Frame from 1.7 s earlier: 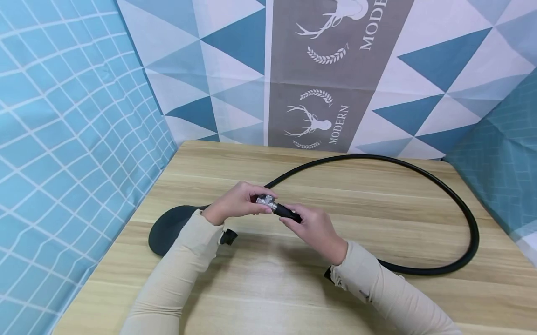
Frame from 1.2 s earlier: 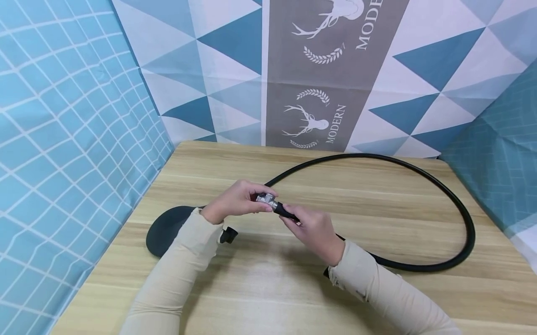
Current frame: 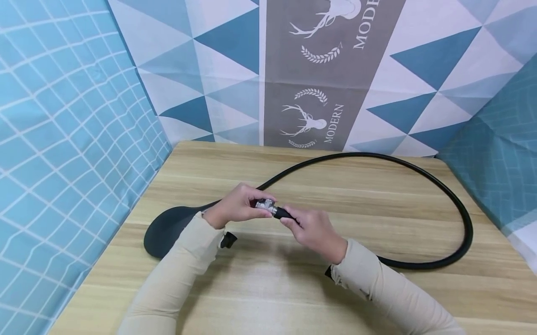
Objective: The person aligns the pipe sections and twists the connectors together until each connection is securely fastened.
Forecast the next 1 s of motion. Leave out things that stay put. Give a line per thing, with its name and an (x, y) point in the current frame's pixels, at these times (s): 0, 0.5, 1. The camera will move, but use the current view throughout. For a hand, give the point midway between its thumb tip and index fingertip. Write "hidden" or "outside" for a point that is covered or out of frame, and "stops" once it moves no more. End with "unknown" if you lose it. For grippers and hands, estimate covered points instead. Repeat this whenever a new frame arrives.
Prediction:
left hand: (269, 211) (272, 209) (271, 195)

